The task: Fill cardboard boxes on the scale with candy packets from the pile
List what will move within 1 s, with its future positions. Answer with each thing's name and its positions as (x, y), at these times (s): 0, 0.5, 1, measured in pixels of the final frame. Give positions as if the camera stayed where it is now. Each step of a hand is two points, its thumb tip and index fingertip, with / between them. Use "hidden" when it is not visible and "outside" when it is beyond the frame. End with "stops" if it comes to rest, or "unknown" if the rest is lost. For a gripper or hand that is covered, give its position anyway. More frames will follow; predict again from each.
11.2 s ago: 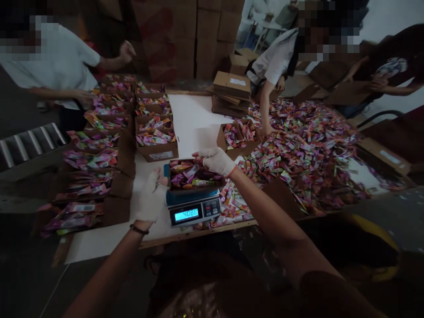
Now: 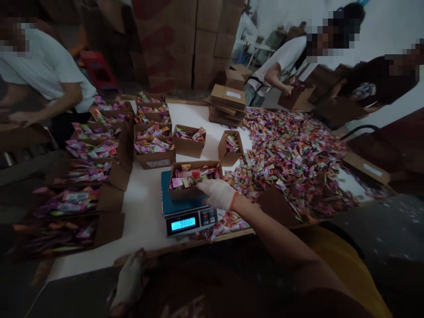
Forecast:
right hand: (204, 198)/(199, 190) (229, 202)/(224, 201) (219, 236)/(216, 236)

